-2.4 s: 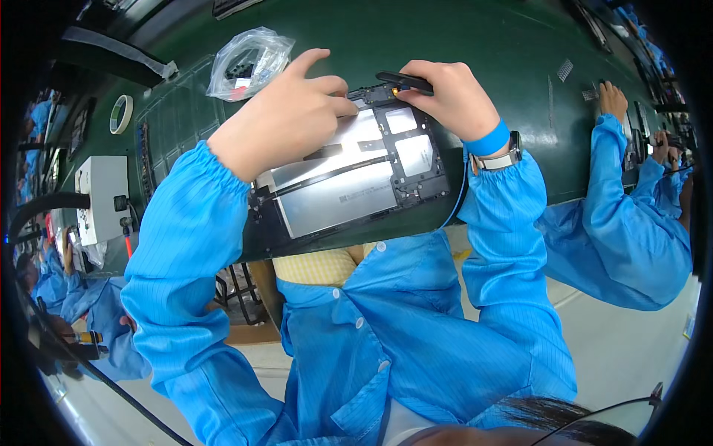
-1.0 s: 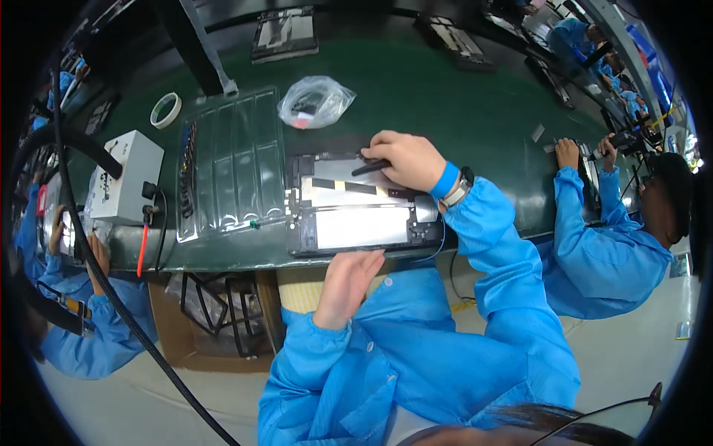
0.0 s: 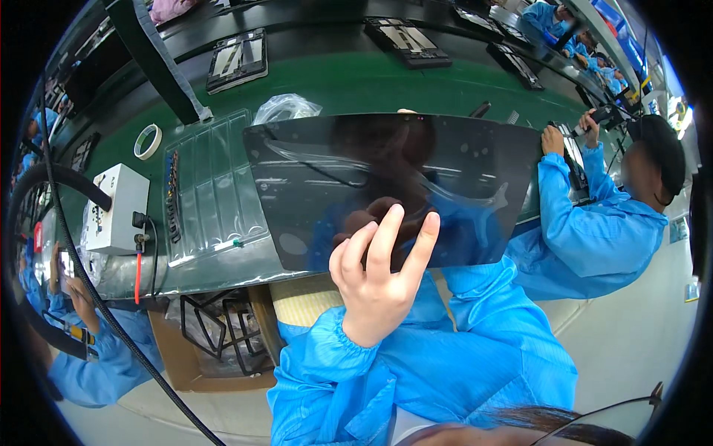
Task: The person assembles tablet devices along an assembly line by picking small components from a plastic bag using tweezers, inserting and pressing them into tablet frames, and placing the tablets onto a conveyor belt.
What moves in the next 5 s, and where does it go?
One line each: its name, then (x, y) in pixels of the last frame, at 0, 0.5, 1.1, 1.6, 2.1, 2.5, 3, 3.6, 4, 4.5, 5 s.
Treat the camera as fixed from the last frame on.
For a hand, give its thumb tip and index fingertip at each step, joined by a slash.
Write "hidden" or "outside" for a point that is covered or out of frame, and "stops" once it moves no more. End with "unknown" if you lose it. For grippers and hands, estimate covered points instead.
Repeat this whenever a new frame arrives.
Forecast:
tablet assembly with exposed silver back: (390, 190) (316, 200) (335, 192) (368, 170) (323, 27) (281, 43) (282, 44) (254, 50) stops
tablet assembly with exposed silver back: (407, 42) (407, 42) (407, 42) (407, 42) (407, 42) (407, 42) (407, 42) (343, 25) (333, 23) (388, 123) (381, 153)
black tweezers: (479, 110) (350, 144) (357, 151) hidden hidden hidden hidden hidden hidden hidden (419, 97)
left hand: (397, 260)/(426, 222) (366, 218)/(368, 205) (293, 261)/(274, 241) (335, 259)/(296, 221) (344, 158)/(349, 142) (368, 166)/(383, 152) (371, 167)/(386, 155) (372, 170)/(387, 155) (371, 169)/(389, 151) (333, 153)/(343, 130) (381, 258)/(363, 226)
right hand: (396, 161)/(387, 125) (367, 150)/(344, 140) (375, 161)/(352, 145) (438, 180)/(441, 167) (397, 57)/(400, 67) (325, 48)/(330, 60) (320, 55)/(327, 64) (379, 67)/(370, 46) (377, 54)/(375, 44) (420, 189)/(415, 175) (416, 101)/(416, 90)

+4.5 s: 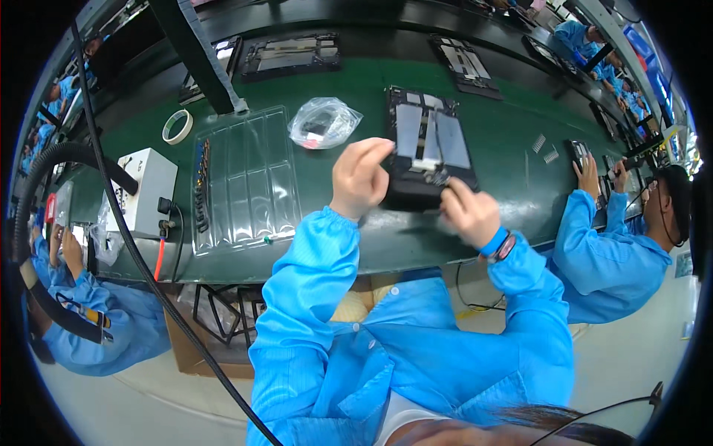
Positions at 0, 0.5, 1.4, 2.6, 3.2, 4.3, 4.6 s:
tablet assembly with exposed silver back: (429, 143) (418, 170) (389, 208) (374, 210) stops
black tweezers: hidden (454, 113) (523, 194) (344, 111) (201, 293) (412, 153) (412, 157)
left hand: (373, 164)/(387, 145) (406, 267)/(391, 235) (327, 206)/(318, 181) (339, 158)/(332, 144) (165, 306)/(160, 287) (363, 166)/(368, 160) (365, 172)/(372, 162)
right hand: (449, 205)/(446, 192) (451, 116)/(451, 106) (481, 179)/(462, 175) (330, 122)/(328, 115) (189, 308)/(185, 311) (399, 162)/(392, 156) (399, 166)/(392, 161)

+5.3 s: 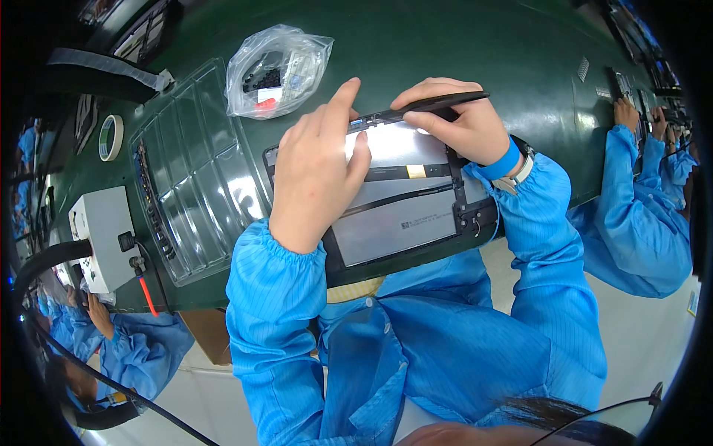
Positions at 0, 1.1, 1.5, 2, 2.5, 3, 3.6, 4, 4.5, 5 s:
tablet assembly with exposed silver back: (381, 190) (388, 175) stops
black tweezers: (432, 104) (573, 218) (545, 264) (487, 278) (467, 279) (463, 270) (403, 244) (444, 261) (414, 297) (433, 272)
thin black flex cable: hidden hidden hidden hidden hidden hidden (358, 274) (399, 256) (383, 281) (387, 250)
left hand: (356, 137)/(353, 85) (398, 254)/(399, 247) (243, 222)/(233, 207) (140, 191)/(139, 182) (147, 184)/(146, 178) (134, 196)/(128, 186) (343, 300)/(355, 296) (397, 274)/(394, 260) (352, 274)/(368, 274) (226, 318)/(223, 316)
right hand: (411, 119)/(397, 105) (564, 223)/(537, 216) (519, 273)/(509, 259) (457, 278)/(449, 276) (440, 280)/(433, 281) (441, 270)/(433, 272) (374, 267)/(347, 255) (404, 267)/(394, 248) (398, 287)/(386, 271) (409, 279)/(396, 268)

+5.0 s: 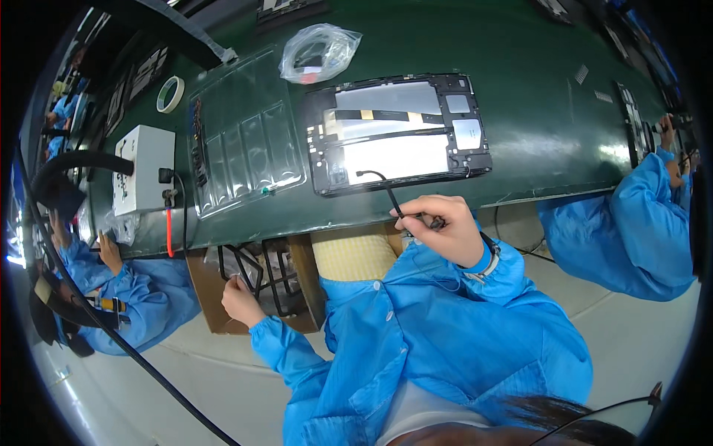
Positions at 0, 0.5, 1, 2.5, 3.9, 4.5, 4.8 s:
tablet assembly with exposed silver back: (397, 132) (397, 132) (397, 132) (400, 141) (398, 142) stops
black tweezers: (430, 221) (426, 239) (437, 224) (439, 65) (480, 85) (507, 73) (490, 75)
thin black flex cable: (390, 195) (388, 214) (379, 207) (401, 85) (421, 95) stops
left hand: (235, 278)/(233, 277) (347, 199)/(342, 175) (369, 208)/(357, 198) (374, 96)/(369, 88) (366, 103)/(388, 82) (370, 108)/(387, 99) (370, 108)/(386, 99)
right hand: (408, 226)/(396, 212) (401, 241)/(391, 230) (388, 221)/(387, 207) (429, 71)/(422, 58) (470, 93)/(466, 80) (471, 84)/(468, 71) (474, 90)/(473, 80)

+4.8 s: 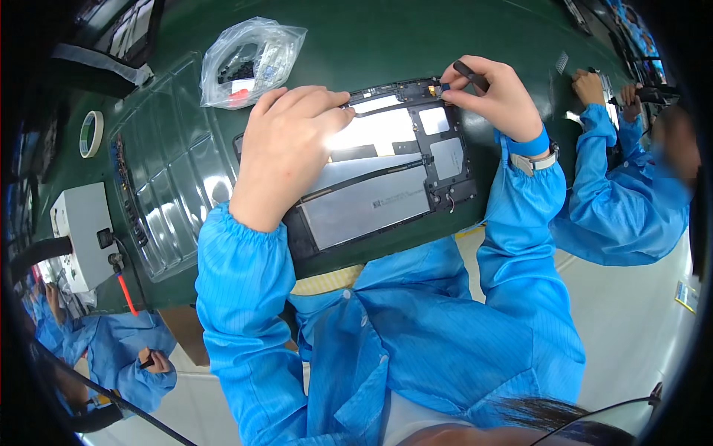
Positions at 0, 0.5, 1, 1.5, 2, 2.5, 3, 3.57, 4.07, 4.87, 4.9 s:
tablet assembly with exposed silver back: (359, 167) (373, 170) (384, 166) (372, 174) (358, 210) (556, 364) (557, 403) (575, 403) (366, 205) (463, 49) (443, 4)
black tweezers: (470, 76) (444, 70) (435, 65) (391, 106) (376, 127) hidden hidden hidden (366, 114) hidden hidden
left hand: (324, 128)/(344, 113) (337, 126)/(349, 112) (352, 122)/(358, 115) (361, 266)/(373, 240) (362, 248)/(369, 224) (460, 266)/(478, 248) (483, 298)/(534, 290) (484, 294)/(538, 289) (368, 217)/(369, 196) (310, 187)/(309, 151) (295, 151)/(300, 125)
right hand: (450, 93)/(448, 80) (437, 88)/(436, 75) (430, 86)/(428, 71) (404, 88)/(370, 77) (391, 118)/(355, 114) (499, 131)/(512, 72) (543, 231)/(603, 247) (542, 206)/(606, 217) (378, 116)/(350, 91) (530, 116)/(519, 108) (526, 83)/(517, 84)

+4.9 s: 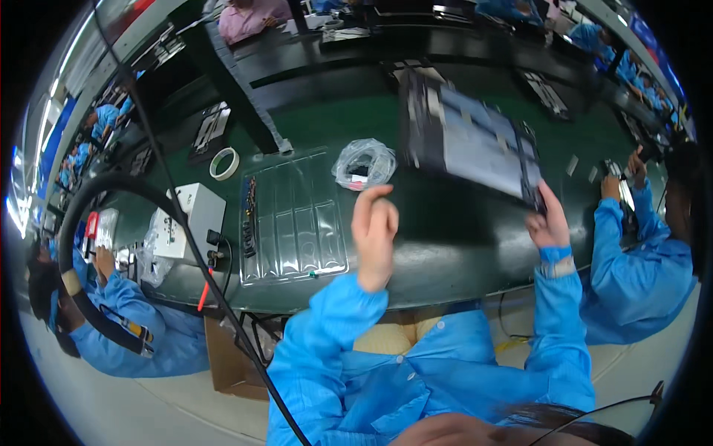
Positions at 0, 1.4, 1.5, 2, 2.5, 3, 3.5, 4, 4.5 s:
tablet assembly with exposed silver back: (470, 139) (302, 107) stops
tablet assembly with loose black ribbon: (412, 70) (396, 75) (396, 74) (456, 169) (452, 221) (440, 217) (428, 237) (410, 240) (410, 240)
black tweezers: hidden hidden hidden hidden hidden (480, 156) (432, 147) (373, 140) (370, 152)
left hand: (393, 213)/(398, 200) (455, 231)/(454, 228) (453, 229)/(452, 227) (421, 206)/(428, 206) (417, 314)/(404, 289) (440, 311)/(399, 267) (389, 245)/(369, 205) (374, 192)/(367, 185) (373, 191)/(367, 179)
right hand: (535, 184)/(530, 186) (421, 104)/(412, 88) (419, 103)/(411, 85) (484, 213)/(477, 200) (482, 201)/(481, 185) (475, 163)/(477, 151) (507, 245)/(501, 235) (357, 155)/(362, 154) (358, 163)/(356, 155)

